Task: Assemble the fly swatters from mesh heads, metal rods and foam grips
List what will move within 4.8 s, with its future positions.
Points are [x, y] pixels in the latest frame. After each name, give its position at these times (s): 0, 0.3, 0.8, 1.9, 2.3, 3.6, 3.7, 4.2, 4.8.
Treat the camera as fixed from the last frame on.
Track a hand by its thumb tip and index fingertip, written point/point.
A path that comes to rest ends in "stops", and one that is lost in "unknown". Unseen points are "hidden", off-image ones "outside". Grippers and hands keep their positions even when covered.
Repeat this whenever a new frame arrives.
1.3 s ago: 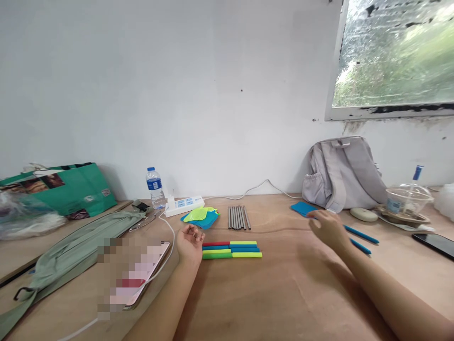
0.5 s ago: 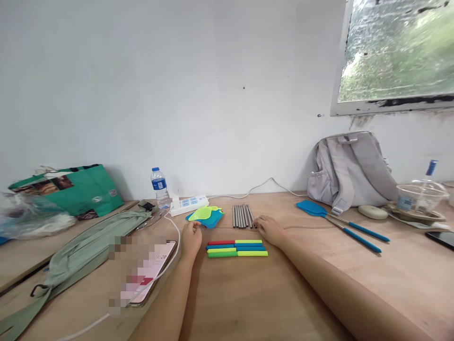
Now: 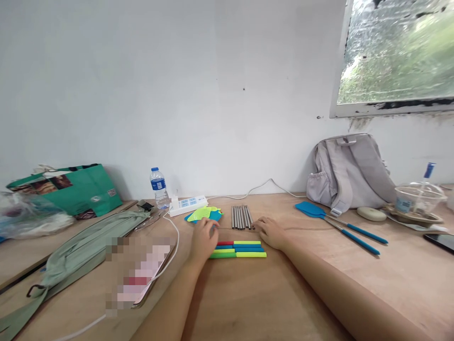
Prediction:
yellow-green foam grip: [251, 255] [251, 255] [252, 254] [252, 255] [254, 253] [270, 260] [270, 260] [272, 258] [276, 260]
green foam grip: [222, 256] [222, 256] [222, 256] [222, 256] [222, 256] [222, 256] [222, 256] [223, 271] [224, 283]
metal rod: [250, 217] [253, 217] [275, 228] [294, 245] [297, 241] [301, 252] [302, 252] [301, 251] [302, 241]
left hand: [214, 230]/[220, 229] [248, 259]/[253, 257] [243, 258]/[247, 255] [241, 257]/[246, 256] [247, 258]/[250, 256] [263, 267]/[262, 266] [265, 268]/[264, 267] [265, 270]/[265, 265] [214, 288]/[223, 284]
right hand: [262, 231]/[252, 227] [262, 231]/[258, 229] [290, 231]/[290, 232] [283, 241]/[280, 250] [288, 236]/[283, 244] [279, 251]/[274, 261] [279, 252]/[276, 264] [278, 248]/[274, 261] [282, 241]/[281, 251]

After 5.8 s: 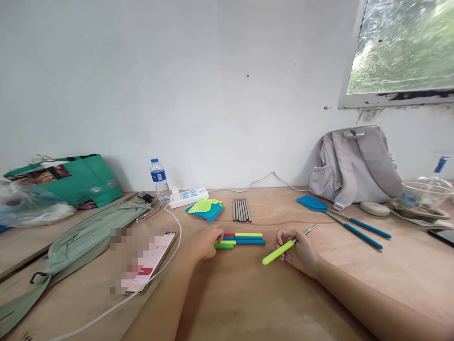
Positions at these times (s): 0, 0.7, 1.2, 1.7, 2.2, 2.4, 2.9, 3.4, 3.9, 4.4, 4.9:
yellow-green foam grip: [278, 252] [279, 249] [279, 248] [308, 260] [302, 243] [298, 246] [295, 235] [293, 236] [295, 237] stops
yellow-green mesh swatter head: [201, 206] [201, 204] [204, 206] [201, 205] [236, 219] [237, 223] [233, 226] stops
metal rod: [306, 233] [306, 232] [304, 230] [292, 225] [301, 213] [290, 210] [273, 221] [271, 225] stops
left hand: [208, 250]/[219, 245] [209, 222]/[216, 217] [196, 215]/[203, 203] [198, 212]/[202, 205] [225, 217]/[225, 212] [228, 218]/[229, 216] [234, 222]/[229, 220] [237, 224]/[233, 220] [237, 224]/[232, 217] [239, 231]/[236, 222] [245, 241]/[244, 234]
right hand: [285, 234]/[284, 243] [285, 233]/[284, 241] [284, 232]/[287, 240] [290, 219]/[286, 227] [302, 215]/[296, 225] [292, 216]/[289, 227] [281, 231]/[279, 235] [281, 233]/[274, 233] [282, 233]/[275, 233] [283, 236]/[276, 233] [285, 233]/[279, 233]

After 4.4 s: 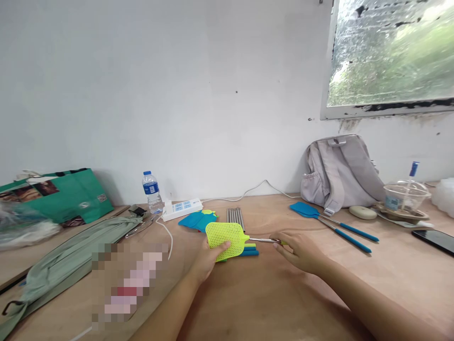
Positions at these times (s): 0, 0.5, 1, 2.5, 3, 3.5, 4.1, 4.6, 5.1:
yellow-green foam grip: [287, 247] [288, 245] [289, 243] hidden hidden [322, 220] [365, 242] stops
yellow-green mesh swatter head: [226, 240] [228, 240] [227, 240] [235, 255] [240, 265] [274, 203] [306, 211] stops
metal rod: [263, 240] [265, 237] [265, 236] [269, 252] [273, 257] [302, 212] [333, 224] stops
left hand: [232, 242]/[229, 233] [238, 253]/[238, 245] [235, 252]/[235, 245] [235, 257]/[243, 258] [238, 263]/[246, 263] [197, 224]/[194, 224] [191, 240]/[202, 235] [200, 237]/[210, 236] [236, 259]/[245, 255]
right hand: [276, 246]/[270, 243] [277, 242]/[272, 243] [278, 240]/[275, 242] [275, 252]/[281, 265] [278, 259]/[283, 265] [312, 218]/[312, 215] [302, 226]/[296, 225] [249, 230]/[244, 231] [257, 234]/[253, 237]

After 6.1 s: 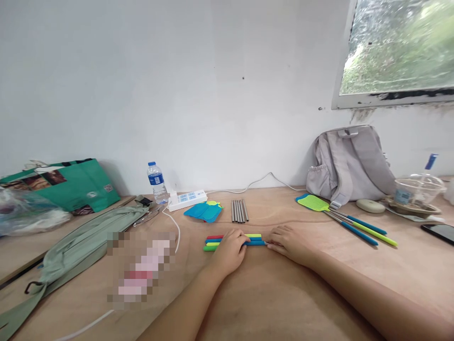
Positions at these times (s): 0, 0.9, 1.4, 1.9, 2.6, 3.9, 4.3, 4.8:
blue foam grip: [253, 243] [264, 245] [267, 256] [264, 245] [259, 242] [288, 229] [338, 231] [334, 237]
blue mesh swatter head: [204, 212] [204, 212] [204, 212] [204, 212] [204, 212] [198, 209] [229, 226] [239, 235]
metal rod: [273, 245] [297, 239] [299, 250] [294, 240] [280, 242] hidden [292, 227] [288, 235]
left hand: [244, 246]/[252, 244] [259, 249]/[260, 244] [268, 263]/[269, 256] [262, 253]/[262, 247] [249, 243]/[252, 240] [199, 213]/[201, 209] [216, 211]/[215, 208] [229, 219]/[229, 216]
right hand: [268, 246]/[265, 244] [275, 252]/[264, 236] [274, 259]/[265, 248] [275, 249]/[268, 241] [274, 247]/[271, 242] [280, 227]/[286, 233] [296, 215]/[291, 226] [300, 225]/[290, 234]

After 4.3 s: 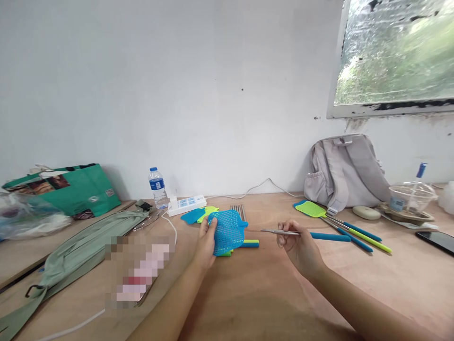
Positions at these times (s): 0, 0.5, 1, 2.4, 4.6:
blue foam grip: [331, 237] [326, 243] [328, 242] [321, 247] [347, 237]
blue mesh swatter head: [227, 231] [237, 241] [239, 243] [250, 257] [299, 210]
metal rod: [285, 232] [281, 240] [284, 239] [288, 252] [321, 222]
left hand: [215, 217]/[214, 213] [228, 224]/[228, 221] [231, 226]/[231, 224] [259, 260]/[260, 242] [169, 254]/[162, 240]
right hand: [292, 222]/[288, 232] [295, 231]/[286, 240] [297, 232]/[289, 241] [293, 245]/[295, 252] [317, 226]/[318, 226]

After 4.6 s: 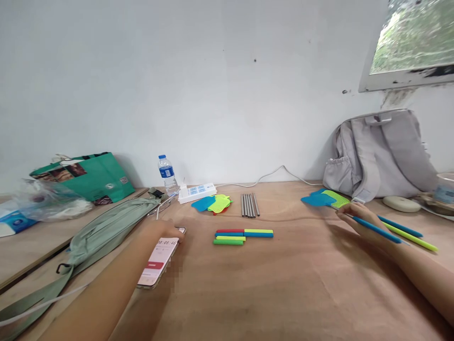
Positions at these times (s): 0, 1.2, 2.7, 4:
blue foam grip: [377, 230] hidden [391, 235] [391, 235]
blue mesh swatter head: [319, 199] [322, 191] [334, 197] [334, 197]
blue mesh swatter head: [203, 204] [203, 204] [207, 204] [242, 239]
metal rod: [345, 212] [351, 202] [369, 212] [369, 212]
metal rod: [256, 205] [256, 205] [260, 205] [291, 230]
left hand: [181, 240]/[174, 226] [207, 216]/[205, 206] [205, 215]/[214, 205] [233, 213]/[225, 214]
right hand: [338, 217]/[340, 216] [362, 211]/[358, 209] [269, 216]/[266, 217] [310, 225]/[313, 229]

